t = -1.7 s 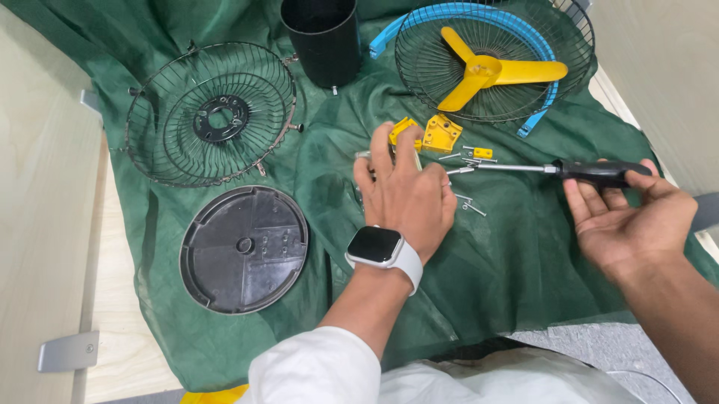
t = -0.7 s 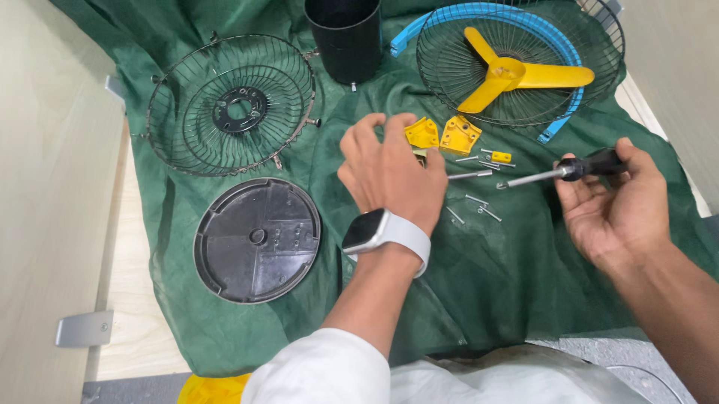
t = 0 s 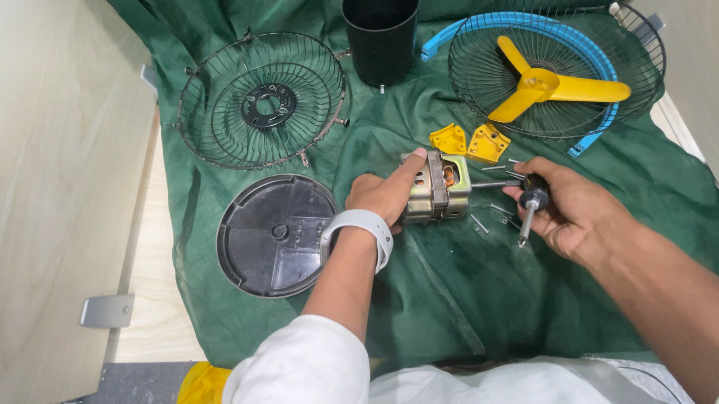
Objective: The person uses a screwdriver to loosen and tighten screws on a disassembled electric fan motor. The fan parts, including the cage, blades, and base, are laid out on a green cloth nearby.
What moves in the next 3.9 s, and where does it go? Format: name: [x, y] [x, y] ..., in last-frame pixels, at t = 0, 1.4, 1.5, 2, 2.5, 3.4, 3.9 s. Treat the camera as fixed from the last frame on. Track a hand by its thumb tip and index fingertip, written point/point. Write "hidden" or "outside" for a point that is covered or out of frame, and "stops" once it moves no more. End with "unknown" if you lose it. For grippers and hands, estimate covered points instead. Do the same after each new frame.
black-handled screwdriver: [534, 200] [526, 209] [527, 210] [547, 207] [560, 183] [552, 185] [553, 183]
left hand: [422, 153]/[396, 198] [426, 216]/[404, 161] [426, 213]/[404, 161] [433, 210]/[408, 149] [431, 204]/[435, 154] [429, 206]/[431, 164] [428, 206]/[432, 164]
right hand: [522, 166]/[521, 172] [518, 168]/[514, 170] [518, 168]/[514, 171] [568, 156]/[565, 170] [617, 147]/[606, 169] [610, 154]/[595, 174] [617, 151]/[601, 167]

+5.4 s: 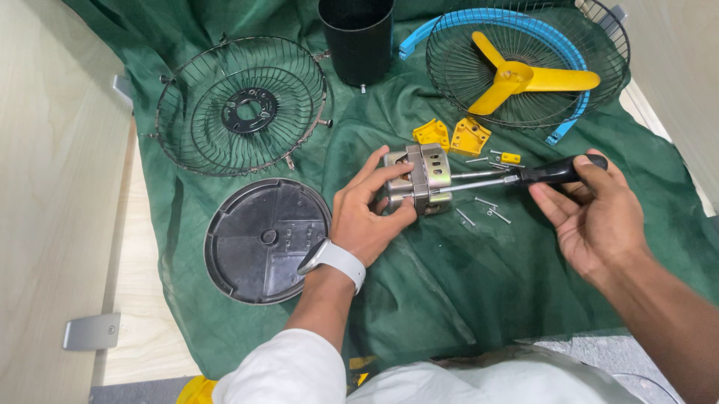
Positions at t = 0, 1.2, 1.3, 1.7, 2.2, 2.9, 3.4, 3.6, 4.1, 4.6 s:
right hand: [583, 158]/[583, 153] [591, 159]/[595, 141] [600, 152]/[598, 148] [587, 166]/[600, 145] [591, 164]/[598, 145] [593, 159]/[601, 149] [588, 163]/[599, 151] [587, 171]/[603, 151] [589, 175]/[607, 154] [585, 169]/[600, 145]

